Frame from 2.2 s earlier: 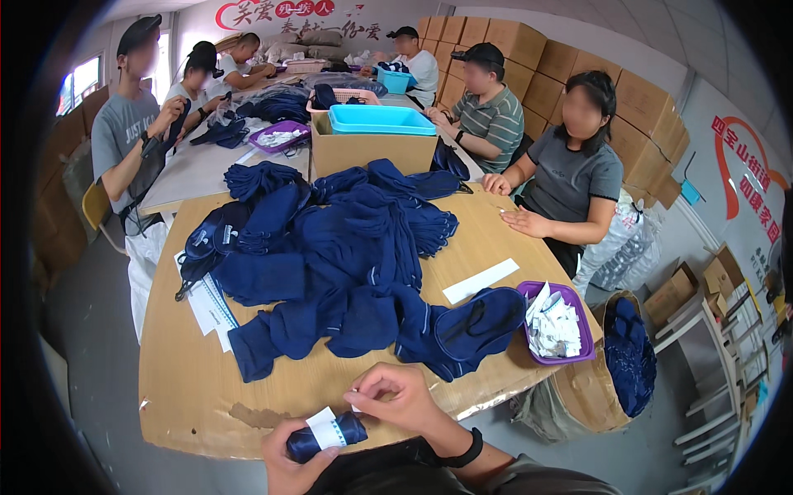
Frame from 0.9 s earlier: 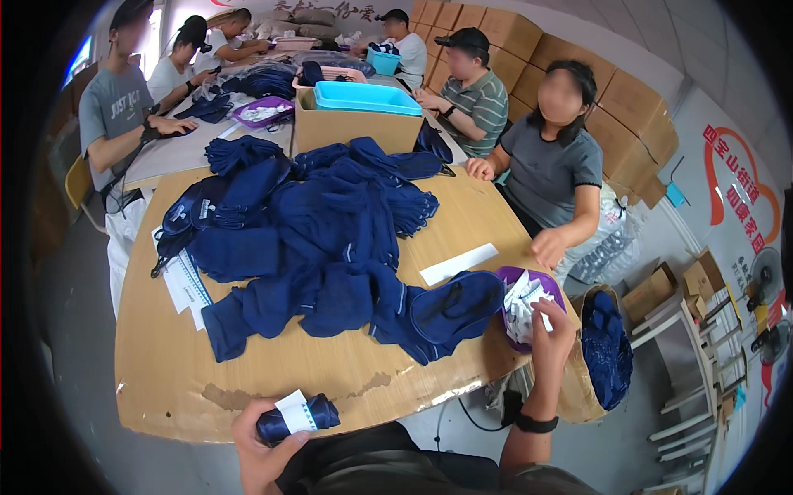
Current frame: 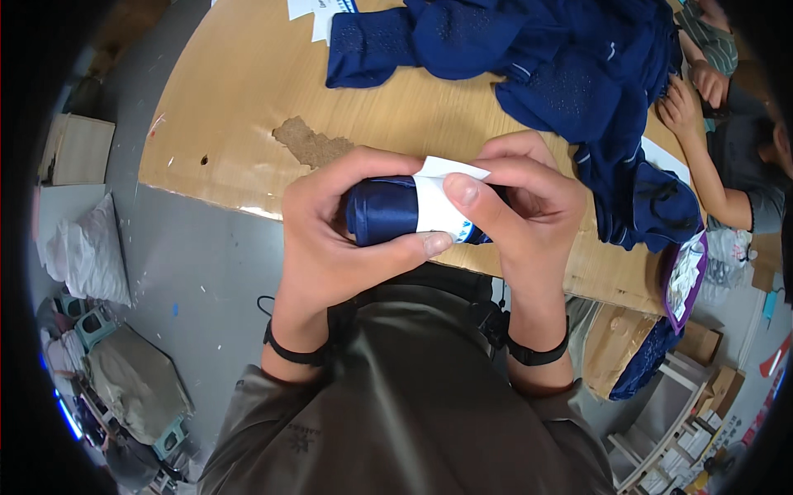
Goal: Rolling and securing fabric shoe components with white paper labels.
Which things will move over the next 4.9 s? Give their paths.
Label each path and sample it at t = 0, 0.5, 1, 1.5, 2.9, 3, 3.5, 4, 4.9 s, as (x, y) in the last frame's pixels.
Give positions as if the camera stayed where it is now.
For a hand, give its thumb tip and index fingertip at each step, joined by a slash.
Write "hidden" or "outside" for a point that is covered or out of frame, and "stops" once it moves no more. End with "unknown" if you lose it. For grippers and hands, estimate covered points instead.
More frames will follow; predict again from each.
rolled navy fabric bundle with white label: (424, 210) (405, 226) (411, 237) (413, 225) (507, 186) (499, 138) hidden outside (268, 52)
left hand: (437, 240)/(419, 175) (429, 248)/(428, 182) (429, 257)/(435, 188) (431, 249)/(426, 190) (329, 226)/(313, 140) (252, 173)/(255, 120) (255, 123)/(251, 171) (257, 144)/(264, 185) (316, 191)/(311, 198)
right hand: (455, 187)/(463, 170) (450, 208)/(462, 188) (458, 219)/(466, 201) (435, 288)/(448, 273) (378, 252)/(372, 141) (326, 193)/(310, 69) unknown

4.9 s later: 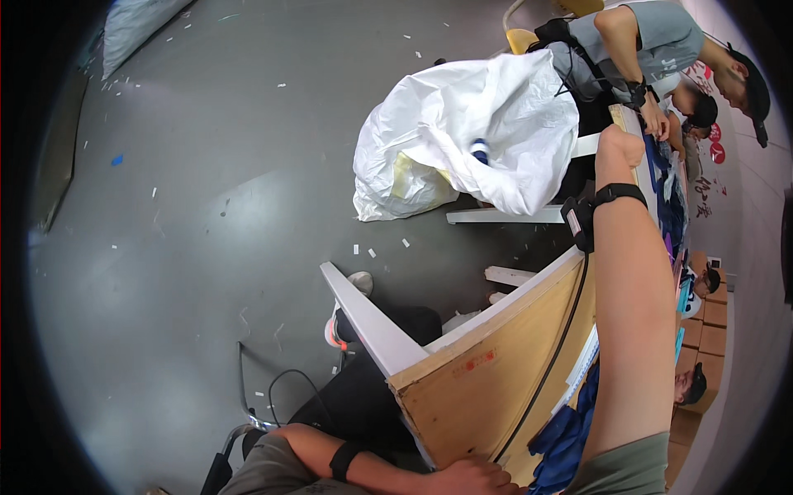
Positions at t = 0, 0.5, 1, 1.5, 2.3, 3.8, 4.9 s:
left hand: outside/(493, 493) outside/(488, 493) (508, 471)/(478, 474) (507, 441)/(465, 457) (497, 443)/(458, 460) (496, 455)/(461, 466) (501, 450)/(463, 460)
right hand: (612, 133)/(612, 143) (679, 135)/(677, 128) outside (559, 453)/(588, 436) (624, 406)/(635, 392) (601, 376)/(606, 363) (592, 395)/(606, 375)

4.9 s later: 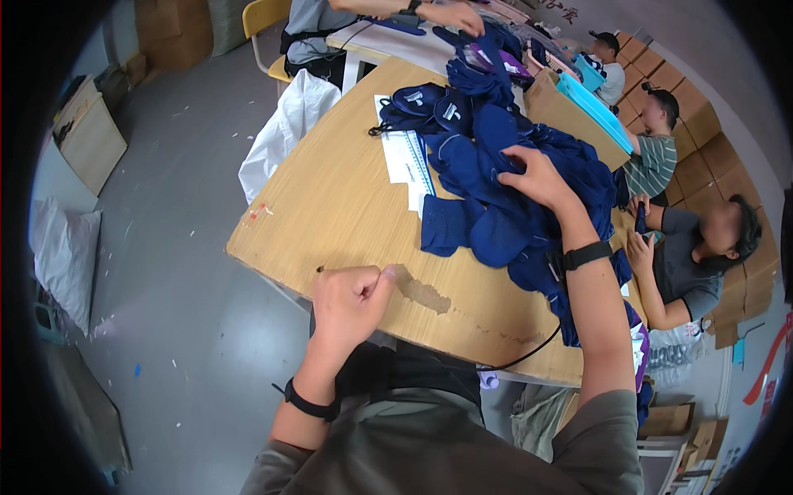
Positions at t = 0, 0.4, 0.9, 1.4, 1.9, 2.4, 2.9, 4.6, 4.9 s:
navy sock: (497, 141) (498, 140) (518, 142) (496, 170) stops
navy sock: hidden hidden hidden hidden (554, 156) (459, 310) (499, 328) (460, 329) (462, 332)
left hand: (389, 270)/(363, 301) (397, 267)/(378, 295) (403, 281)/(382, 304) (399, 279)/(372, 301) (399, 291)/(372, 314) (450, 272)/(460, 272) (502, 328)/(505, 316) (468, 307)/(462, 307) (467, 309)/(460, 303)
right hand: (502, 180)/(503, 158) (502, 170)/(505, 155) (545, 145)/(541, 137) (521, 191)/(526, 186) (579, 162)/(576, 145) (481, 380)/(464, 377) (523, 349)/(533, 290) (490, 303)/(485, 289) (498, 307)/(494, 293)

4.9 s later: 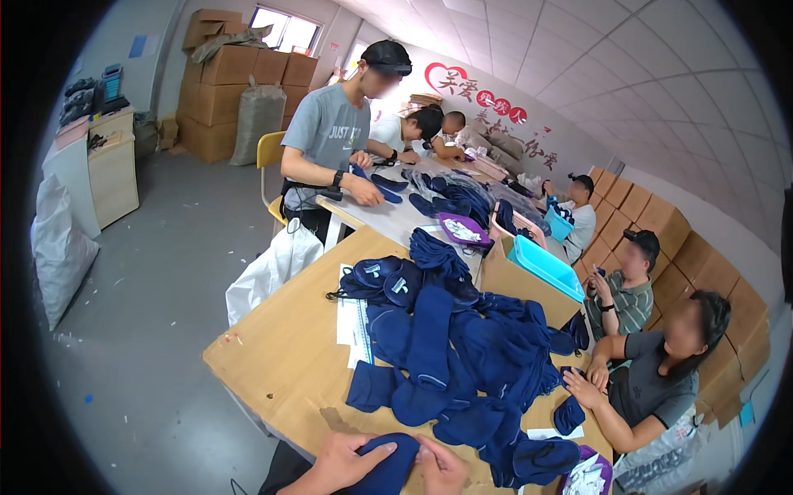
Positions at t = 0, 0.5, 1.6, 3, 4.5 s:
navy sock: (387, 467) (383, 464) (370, 452) (367, 466) (372, 469)
left hand: (391, 448)/(388, 444) (385, 446)/(390, 440) (375, 423)/(376, 414) (354, 430)/(353, 445) (354, 442)/(358, 447)
right hand: (423, 450)/(421, 439) (443, 446)/(440, 437) (439, 490)/(434, 477) (380, 454)/(393, 462) (379, 462)/(383, 455)

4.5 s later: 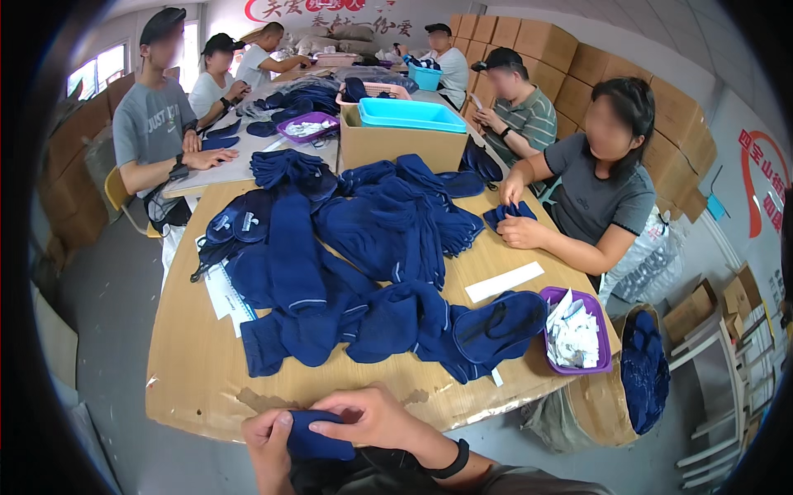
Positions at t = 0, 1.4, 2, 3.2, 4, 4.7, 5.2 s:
navy sock: (318, 436) (325, 441) (324, 442) hidden (347, 451) (355, 454) (349, 442)
left hand: (284, 417)/(296, 418) (299, 421)/(304, 425) (297, 423)/(301, 423) (305, 367)/(317, 362) (328, 417)/(332, 409) (341, 432)/(329, 414) (340, 427)/(331, 404)
right hand: (314, 427)/(317, 415) (319, 428)/(313, 410) (319, 429)/(313, 414) (317, 369)/(316, 354) (338, 413)/(341, 402) (355, 430)/(354, 420) (357, 425)/(352, 413)

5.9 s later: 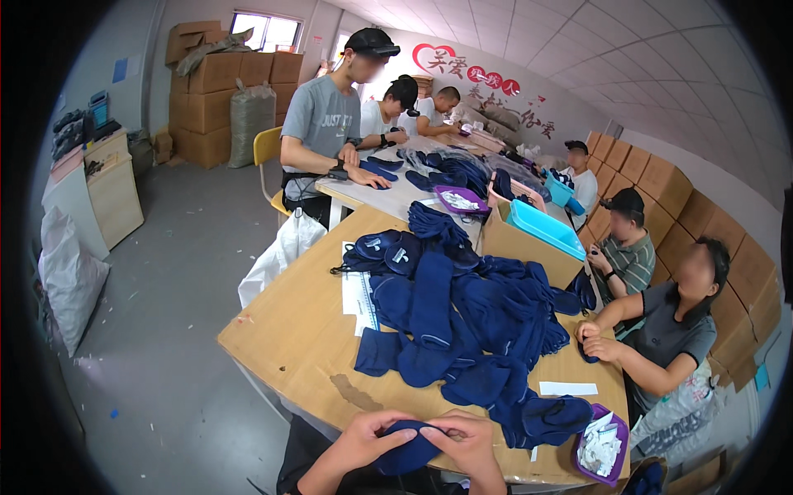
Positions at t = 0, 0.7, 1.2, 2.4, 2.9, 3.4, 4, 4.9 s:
navy sock: (408, 448) (412, 462) (418, 452) hidden hidden (419, 401) (417, 400) (421, 412)
left hand: (410, 433)/(414, 414) (419, 468)/(422, 453) outside/(404, 492) (383, 377)/(375, 348) (385, 384)/(382, 372) (381, 388)/(374, 383) (379, 391)/(376, 383) (366, 400)/(367, 393)
right hand: (425, 431)/(424, 423) (429, 440)/(432, 432) (457, 417)/(461, 411) outside (478, 406)/(480, 400) (482, 407)/(481, 404) (481, 410)/(481, 405) (475, 418)/(480, 415)

